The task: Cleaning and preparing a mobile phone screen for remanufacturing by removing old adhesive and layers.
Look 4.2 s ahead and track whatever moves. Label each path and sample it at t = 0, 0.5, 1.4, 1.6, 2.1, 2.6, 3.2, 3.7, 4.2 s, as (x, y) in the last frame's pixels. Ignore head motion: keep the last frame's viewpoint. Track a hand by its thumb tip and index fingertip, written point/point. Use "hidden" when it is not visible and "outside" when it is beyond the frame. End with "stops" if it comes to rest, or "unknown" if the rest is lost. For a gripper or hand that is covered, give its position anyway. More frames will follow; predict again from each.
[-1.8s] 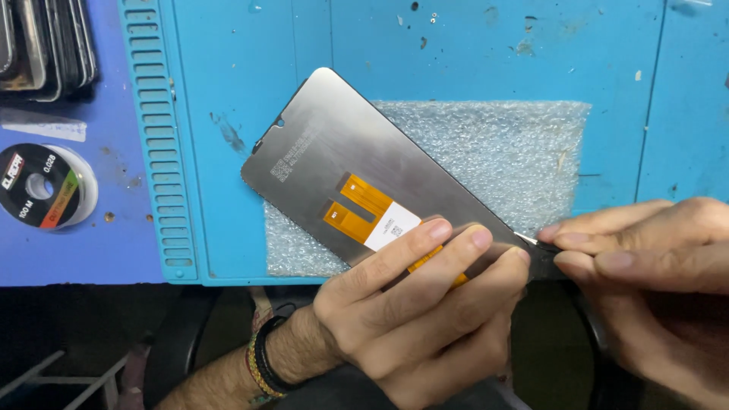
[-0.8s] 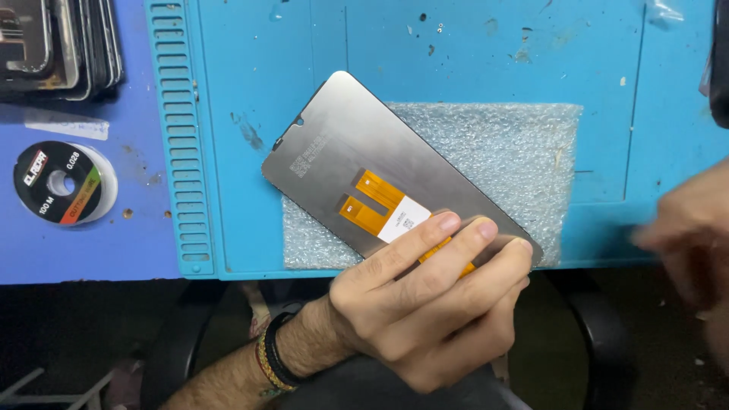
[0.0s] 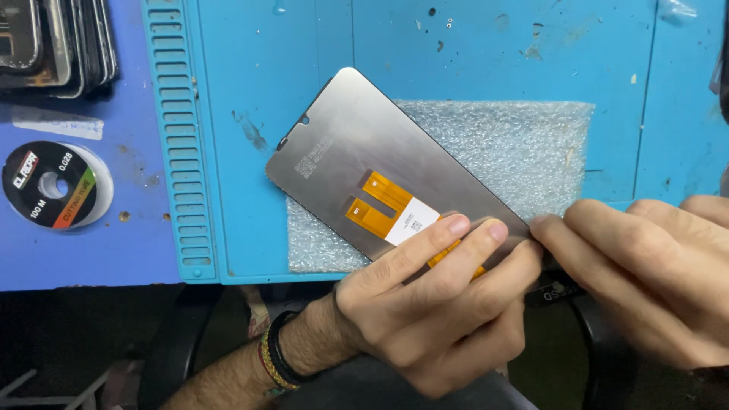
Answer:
phone screen with orange flex cable: (409, 205) (408, 207) (421, 225) (419, 220) (423, 214) (422, 225) (426, 228) stops
black tweezers: (627, 268) (655, 277) (726, 249) (697, 286) (697, 239) outside (685, 243) (633, 233) (614, 250)
left hand: (489, 290)/(489, 290) (484, 278)/(492, 286) (497, 270)/(542, 313) (511, 299)/(543, 297) (536, 361)/(562, 151) (534, 360)/(516, 174) (534, 358)/(536, 176) (529, 364)/(536, 179) (530, 367)/(532, 181)
right hand: (603, 257)/(547, 216) (588, 263)/(580, 223) (608, 229)/(625, 230) (582, 267)/(571, 245) (593, 241)/(586, 225) (676, 207)/(636, 174) (610, 238)/(580, 201) (590, 237)/(565, 199) (587, 282)/(559, 195)

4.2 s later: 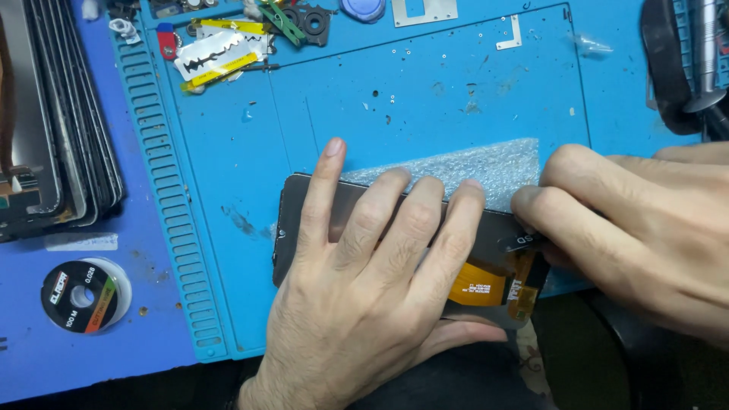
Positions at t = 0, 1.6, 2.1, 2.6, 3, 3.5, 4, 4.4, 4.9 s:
phone screen with orange flex cable: (415, 251) (409, 242) (401, 234) (401, 234) (401, 234) (383, 246) (356, 254) stops
black tweezers: (569, 230) (665, 240) (630, 364) (698, 257) (649, 144) (653, 147) (581, 189) (526, 213) (523, 229)
left hand: (514, 352)/(468, 193) (556, 362)/(498, 201) outside/(557, 390) unknown
right hand: (556, 264)/(511, 193) (604, 260)/(574, 207) (588, 371)/(593, 329) (650, 217)/(639, 202) (665, 136)/(641, 141) (593, 152)/(607, 113) (558, 192)/(540, 176) (496, 214)/(498, 198) (497, 233)/(495, 214)

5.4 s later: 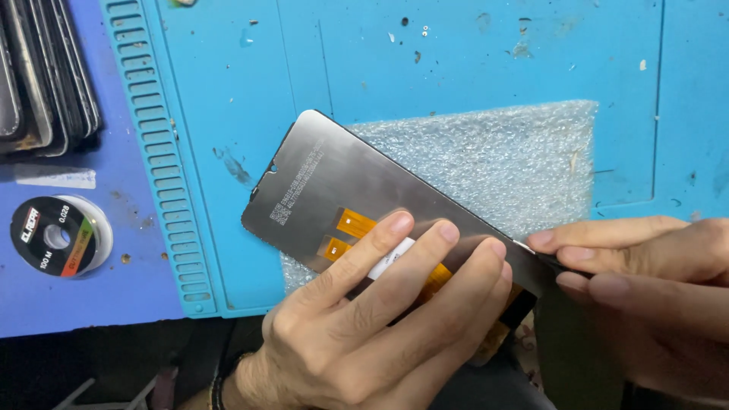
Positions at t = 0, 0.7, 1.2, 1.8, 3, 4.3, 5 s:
left hand: (473, 293)/(500, 269) (469, 291)/(502, 272) (476, 292)/(500, 273) (476, 296)/(499, 274) (477, 295)/(499, 277) (471, 305)/(501, 285) (477, 307)/(498, 280)
right hand: (582, 288)/(595, 261) (585, 281)/(607, 255) (551, 288)/(585, 265) (570, 283)/(596, 256) (574, 271)/(601, 258) (575, 285)/(594, 258) (596, 257)/(600, 249)

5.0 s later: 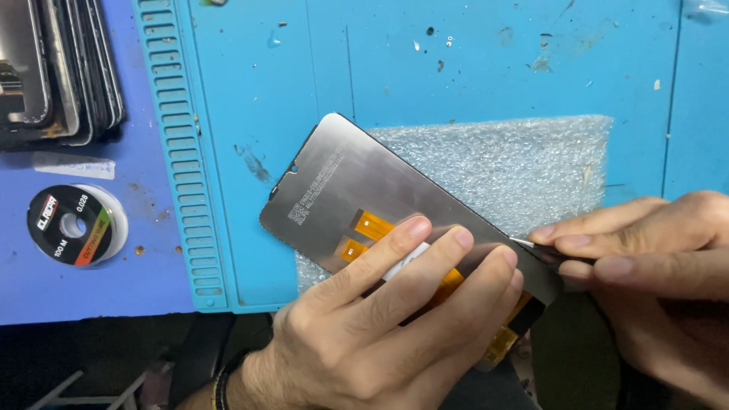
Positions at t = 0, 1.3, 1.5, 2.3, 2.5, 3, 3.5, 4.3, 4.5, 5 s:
black tweezers: (615, 266) (618, 272) (605, 272) (617, 273) (619, 273) (608, 273) (649, 252) (713, 233) (690, 242) (665, 256)
left hand: (489, 300)/(509, 274) (487, 298)/(509, 274) (488, 299)/(510, 275) (493, 295)/(513, 274) (487, 296)/(511, 273) (484, 299)/(507, 276) (469, 356)/(511, 280) (483, 391)/(499, 226) (494, 391)/(485, 207) (511, 378)/(469, 206)
right hand: (596, 258)/(600, 250) (580, 287)/(595, 258) (575, 307)/(591, 259) (585, 291)/(591, 257) (577, 302)/(590, 262) (575, 283)/(593, 257) (605, 251)/(638, 241) (648, 237)/(674, 193) (650, 241)/(668, 199) (626, 247)/(650, 221)

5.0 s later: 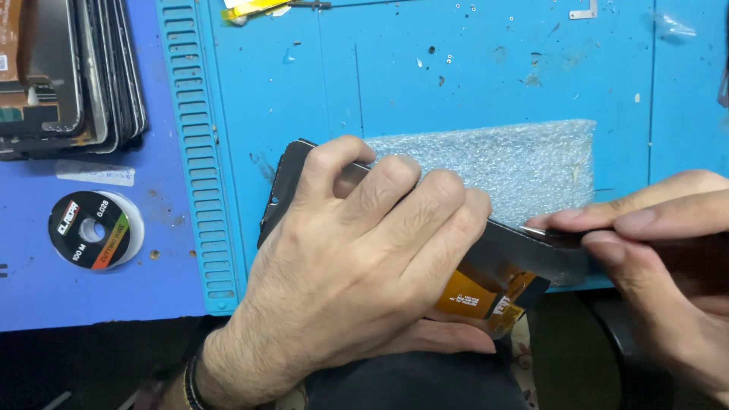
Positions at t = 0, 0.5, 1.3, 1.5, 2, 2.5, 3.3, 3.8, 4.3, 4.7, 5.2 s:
black tweezers: (644, 241) (640, 244) (640, 246) (648, 242) (642, 240) (632, 273) (615, 263) (629, 267) (631, 261) stops
left hand: (515, 359)/(467, 201) (513, 358)/(466, 206) (508, 367)/(473, 210) (510, 363)/(472, 209) (507, 364)/(474, 209) (512, 363)/(472, 210) (504, 361)/(470, 211) (506, 357)/(467, 214) (504, 363)/(475, 214) stops
right hand: (609, 237)/(628, 210) (607, 235)/(619, 214) (605, 232)/(615, 211) (610, 230)/(616, 214) (598, 226)/(608, 203) (596, 255)/(621, 247) (561, 265)/(584, 248) (595, 249)/(618, 248) (583, 242)/(601, 241) (605, 237)/(626, 232) (584, 240)/(608, 239)

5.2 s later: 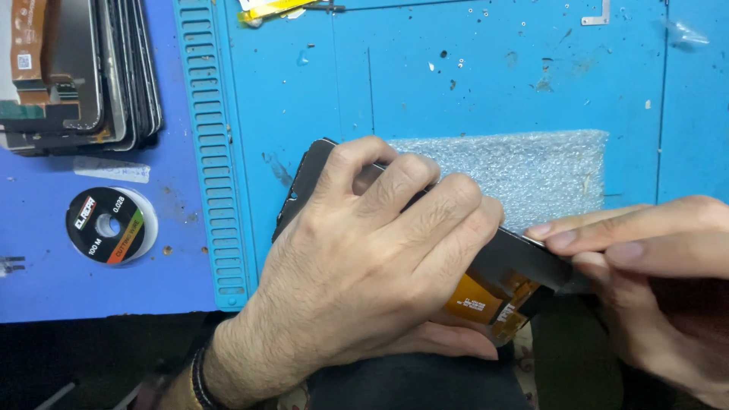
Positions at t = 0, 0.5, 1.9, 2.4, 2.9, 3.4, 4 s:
phone screen with orange flex cable: (420, 244) (418, 246) (457, 345) (569, 351) (467, 306) (462, 294) (473, 294)
black tweezers: (632, 257) (630, 260) outside outside outside outside (725, 370)
left hand: (507, 362)/(484, 211) (508, 364)/(481, 213) outside/(424, 394) outside/(622, 352) (482, 366)/(520, 220) (484, 349)/(512, 199) (494, 350)/(520, 200)
right hand: (587, 242)/(611, 240) (591, 237)/(623, 238) (634, 346)/(591, 268) outside (645, 315)/(658, 270) (637, 351)/(590, 282) (669, 385)/(592, 304)

